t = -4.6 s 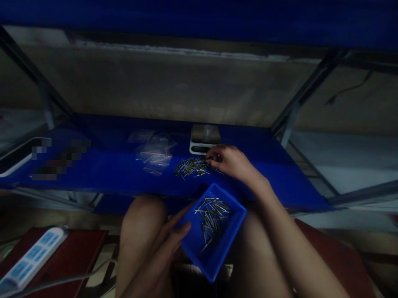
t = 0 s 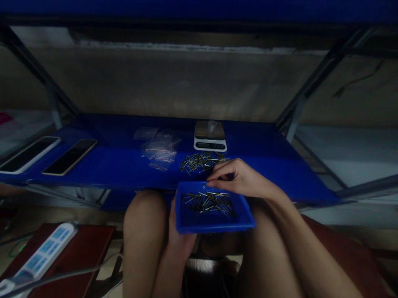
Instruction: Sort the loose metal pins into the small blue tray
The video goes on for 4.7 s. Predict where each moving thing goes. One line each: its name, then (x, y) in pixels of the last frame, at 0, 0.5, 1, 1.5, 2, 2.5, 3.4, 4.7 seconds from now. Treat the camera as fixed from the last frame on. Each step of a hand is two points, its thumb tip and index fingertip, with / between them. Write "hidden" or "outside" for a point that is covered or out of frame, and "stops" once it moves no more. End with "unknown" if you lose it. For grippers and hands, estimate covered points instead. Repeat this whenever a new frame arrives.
small blue plastic tray: (217, 212) (213, 209) (209, 211) (209, 211) (208, 211) (208, 211) (209, 213) (208, 210)
right hand: (208, 186)/(205, 186) (212, 190)/(213, 189) (210, 194)/(215, 190) (209, 193)/(216, 187) (208, 195)/(215, 186) (208, 195)/(213, 184) (210, 195)/(212, 183) (207, 170)/(206, 168)

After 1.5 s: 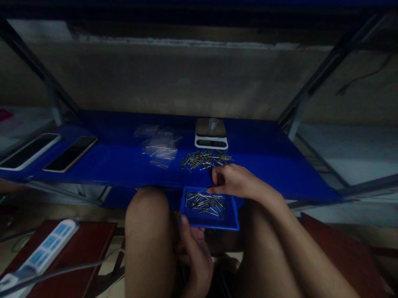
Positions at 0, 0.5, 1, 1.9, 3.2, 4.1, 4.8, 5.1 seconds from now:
left hand: (181, 213)/(188, 201) (201, 214)/(199, 205) (200, 213)/(195, 205) (201, 217)/(200, 209) (199, 214)/(196, 206) (201, 214)/(199, 205) (203, 214)/(200, 202) (203, 215)/(199, 202)
right hand: (210, 191)/(217, 185) (209, 192)/(216, 184) (209, 192)/(214, 181) (211, 192)/(213, 181) (208, 167)/(207, 165) (211, 180)/(206, 177) (201, 186)/(188, 170) (207, 184)/(194, 172)

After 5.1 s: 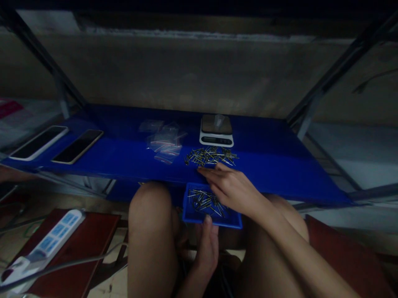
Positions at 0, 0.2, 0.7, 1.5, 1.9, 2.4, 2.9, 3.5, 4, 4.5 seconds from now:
thin metal pin: hidden hidden hidden hidden hidden hidden (219, 166) (216, 187) hidden hidden
right hand: (212, 181)/(198, 169) (215, 183)/(202, 171) (221, 188)/(207, 180) (210, 189)/(195, 175) (211, 186)/(203, 184) (207, 191)/(205, 187) (222, 166)/(224, 163) (221, 188)/(219, 185) (217, 166)/(216, 164) (215, 193)/(214, 191)

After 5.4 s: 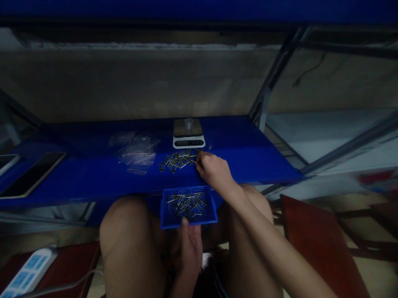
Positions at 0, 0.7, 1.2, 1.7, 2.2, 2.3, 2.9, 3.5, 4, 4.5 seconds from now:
thin metal pin: hidden hidden hidden hidden hidden hidden hidden (204, 165) (190, 185) hidden
right hand: (200, 162)/(199, 162) (197, 179)/(197, 177) (199, 167)/(198, 166) (203, 166)/(204, 164) (207, 164)/(207, 165) (208, 168)/(206, 168) (194, 182)/(195, 183) (205, 164)/(205, 161) (197, 184)/(194, 183) (210, 165)/(209, 165)

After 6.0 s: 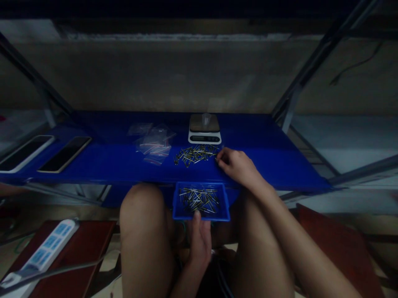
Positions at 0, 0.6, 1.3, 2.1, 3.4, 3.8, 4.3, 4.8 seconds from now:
right hand: (220, 161)/(218, 160) (205, 202)/(203, 198) (226, 163)/(224, 162) (216, 161)/(216, 159) (214, 174)/(213, 174) (206, 159)/(206, 150) (208, 160)/(209, 156) (208, 161)/(209, 160)

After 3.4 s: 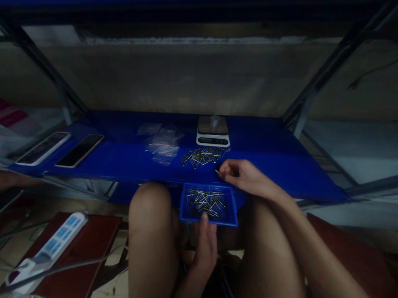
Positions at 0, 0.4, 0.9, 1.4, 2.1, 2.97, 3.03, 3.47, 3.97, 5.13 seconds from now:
right hand: (221, 177)/(220, 177) (214, 161)/(214, 152) (216, 162)/(216, 158) (216, 163)/(217, 163) (223, 167)/(221, 160) (221, 164)/(219, 155) (221, 165)/(220, 157) (221, 169)/(222, 163) (213, 195)/(213, 186) (213, 206)/(214, 196)

